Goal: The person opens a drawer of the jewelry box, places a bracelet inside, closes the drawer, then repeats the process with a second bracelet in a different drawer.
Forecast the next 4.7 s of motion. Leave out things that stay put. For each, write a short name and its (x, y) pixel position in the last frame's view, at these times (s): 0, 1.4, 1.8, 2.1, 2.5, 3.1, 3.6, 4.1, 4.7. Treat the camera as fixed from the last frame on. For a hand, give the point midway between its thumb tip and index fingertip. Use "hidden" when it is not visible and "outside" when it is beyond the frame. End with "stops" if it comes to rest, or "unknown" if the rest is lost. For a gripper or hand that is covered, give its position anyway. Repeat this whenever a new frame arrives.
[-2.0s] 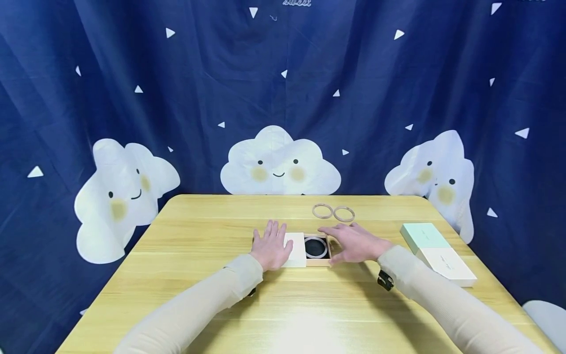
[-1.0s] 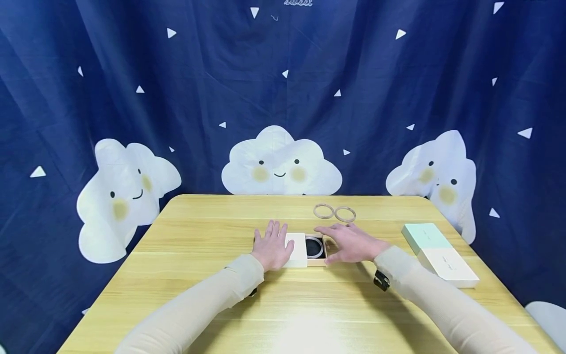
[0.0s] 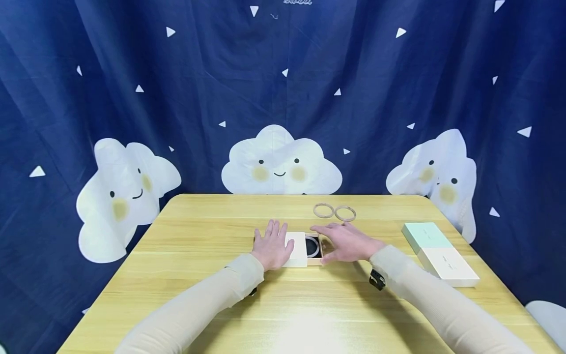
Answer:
right hand: (314, 246) (308, 246) (307, 246) stops

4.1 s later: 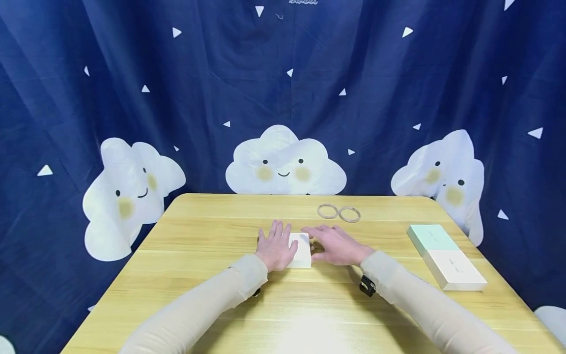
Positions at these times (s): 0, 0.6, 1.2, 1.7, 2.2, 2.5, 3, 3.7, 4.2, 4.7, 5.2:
white jewelry box with drawer: (296, 250) (297, 250) (296, 251) (294, 251) (293, 250) (293, 250) (284, 247) (263, 242) (252, 240) (244, 240) (239, 239)
left hand: (292, 232) (291, 233) (291, 233) (292, 242) (288, 247) (287, 246) (277, 242) (256, 238) (245, 237) (237, 236) (231, 235)
right hand: (304, 246) (307, 245) (306, 245) (301, 248) (299, 249) (299, 249) (289, 244) (268, 241) (257, 239) (249, 238) (244, 238)

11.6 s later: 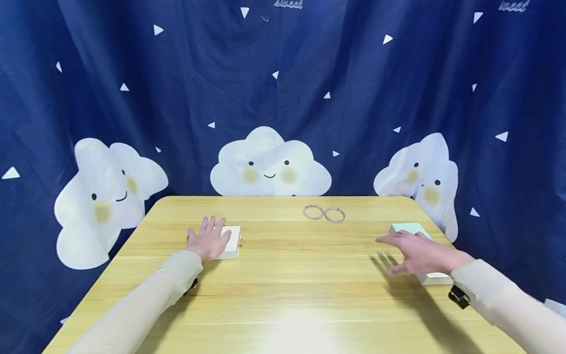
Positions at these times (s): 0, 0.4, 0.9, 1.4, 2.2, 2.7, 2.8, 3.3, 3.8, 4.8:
right hand: (382, 258) (399, 262) (416, 268) (418, 267) (415, 262) stops

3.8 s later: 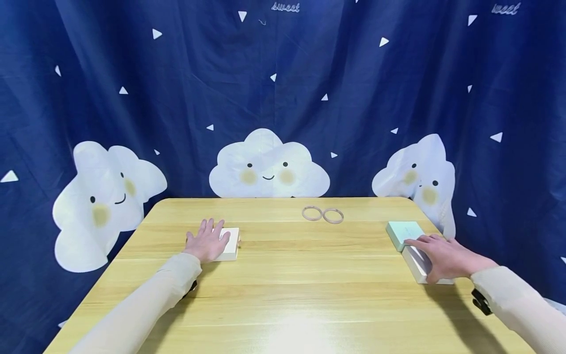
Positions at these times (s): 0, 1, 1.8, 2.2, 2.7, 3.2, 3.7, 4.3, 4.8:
pale pink jewelry box: (429, 265) (424, 263) (415, 257) (404, 251) (388, 244) (374, 240) (357, 239) (340, 238) (327, 237)
right hand: (414, 265) (412, 262) (402, 256) (391, 251) (375, 245) (360, 241) (344, 241) (327, 239) (314, 240)

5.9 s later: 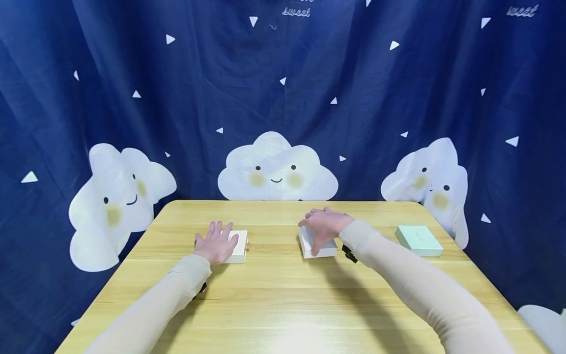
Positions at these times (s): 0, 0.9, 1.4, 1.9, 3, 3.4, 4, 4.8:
right hand: (304, 243) (294, 240) (293, 242) (293, 243) (298, 240) (307, 241) (319, 240) (328, 242)

